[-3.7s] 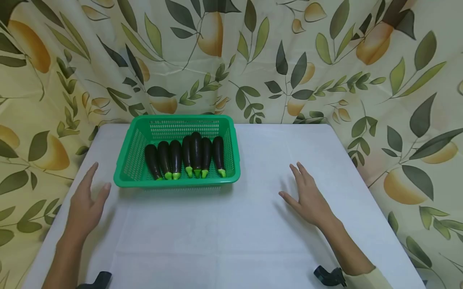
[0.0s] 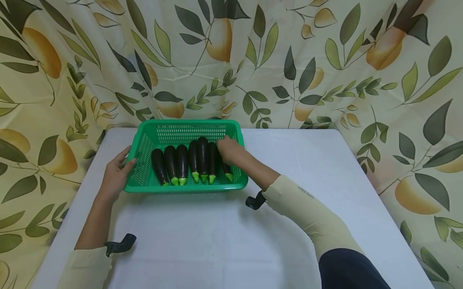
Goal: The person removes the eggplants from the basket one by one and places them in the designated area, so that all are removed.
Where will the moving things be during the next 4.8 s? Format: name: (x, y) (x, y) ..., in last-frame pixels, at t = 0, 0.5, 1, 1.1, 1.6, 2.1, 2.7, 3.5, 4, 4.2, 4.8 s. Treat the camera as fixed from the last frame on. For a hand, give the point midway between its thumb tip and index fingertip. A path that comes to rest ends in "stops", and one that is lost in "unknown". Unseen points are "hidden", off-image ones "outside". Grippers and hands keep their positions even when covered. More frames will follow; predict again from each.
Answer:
dark purple eggplant: (226, 164) (220, 163) (215, 160) (214, 160) (206, 159) (202, 157) (195, 157) stops
right hand: (229, 152) (227, 156) (225, 152) (224, 153) (216, 154) (212, 154) (205, 157) (205, 154) (206, 149) stops

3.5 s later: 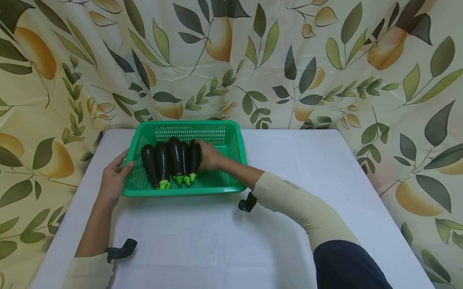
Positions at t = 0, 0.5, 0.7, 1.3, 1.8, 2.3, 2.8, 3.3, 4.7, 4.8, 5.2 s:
right hand: (205, 156) (206, 150) (205, 148) (206, 147) (208, 149) (209, 148) stops

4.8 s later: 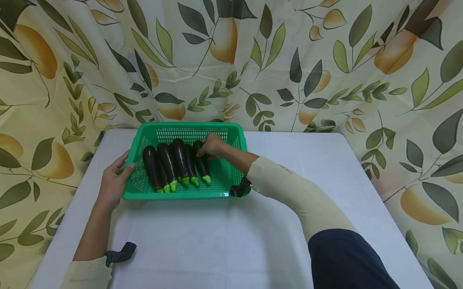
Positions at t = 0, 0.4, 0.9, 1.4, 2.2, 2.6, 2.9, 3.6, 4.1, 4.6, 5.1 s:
dark purple eggplant: (201, 161) (204, 157) (207, 156) (212, 149) (235, 142) (249, 143) (257, 146) (262, 157) (259, 159) (259, 159) (263, 159)
right hand: (209, 149) (210, 147) (213, 145) (218, 136) (243, 127) (257, 130) (266, 135) (271, 147) stops

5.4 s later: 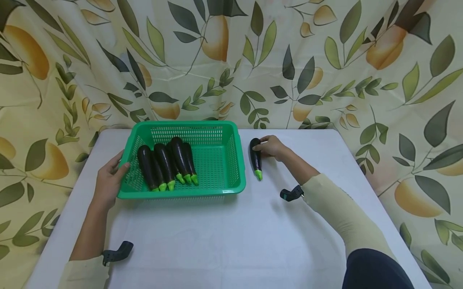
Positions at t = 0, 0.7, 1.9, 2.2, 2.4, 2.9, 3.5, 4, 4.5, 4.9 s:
right hand: (265, 145) (266, 145) (268, 145) (270, 140) (272, 133) (258, 120) (231, 117) (216, 124) (210, 127) (203, 130)

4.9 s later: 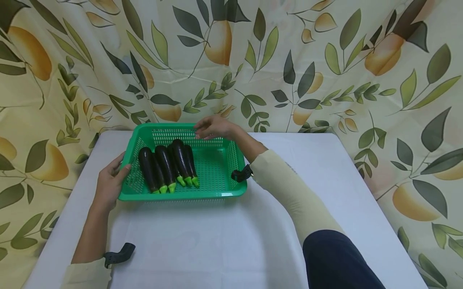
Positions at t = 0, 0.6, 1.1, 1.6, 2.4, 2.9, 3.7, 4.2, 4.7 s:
dark purple eggplant: (181, 161) (181, 161) (182, 162) (183, 162) (188, 159) (195, 155) (213, 147) (229, 139) (245, 139)
right hand: (205, 132) (197, 140) (191, 144) (188, 147) (192, 144) (199, 138) (220, 130) (236, 122) (253, 123)

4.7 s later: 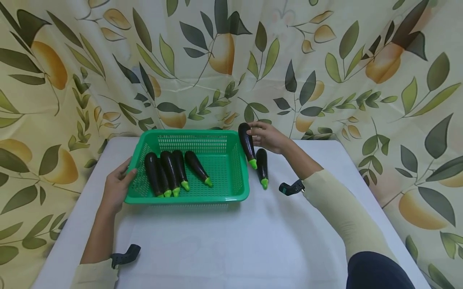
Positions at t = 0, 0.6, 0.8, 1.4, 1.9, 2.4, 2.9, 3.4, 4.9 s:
dark purple eggplant: (247, 144) (263, 147) (266, 149) (272, 154) (274, 160) (274, 165) stops
right hand: (256, 129) (271, 133) (276, 135) (282, 141) (285, 148) (284, 152) stops

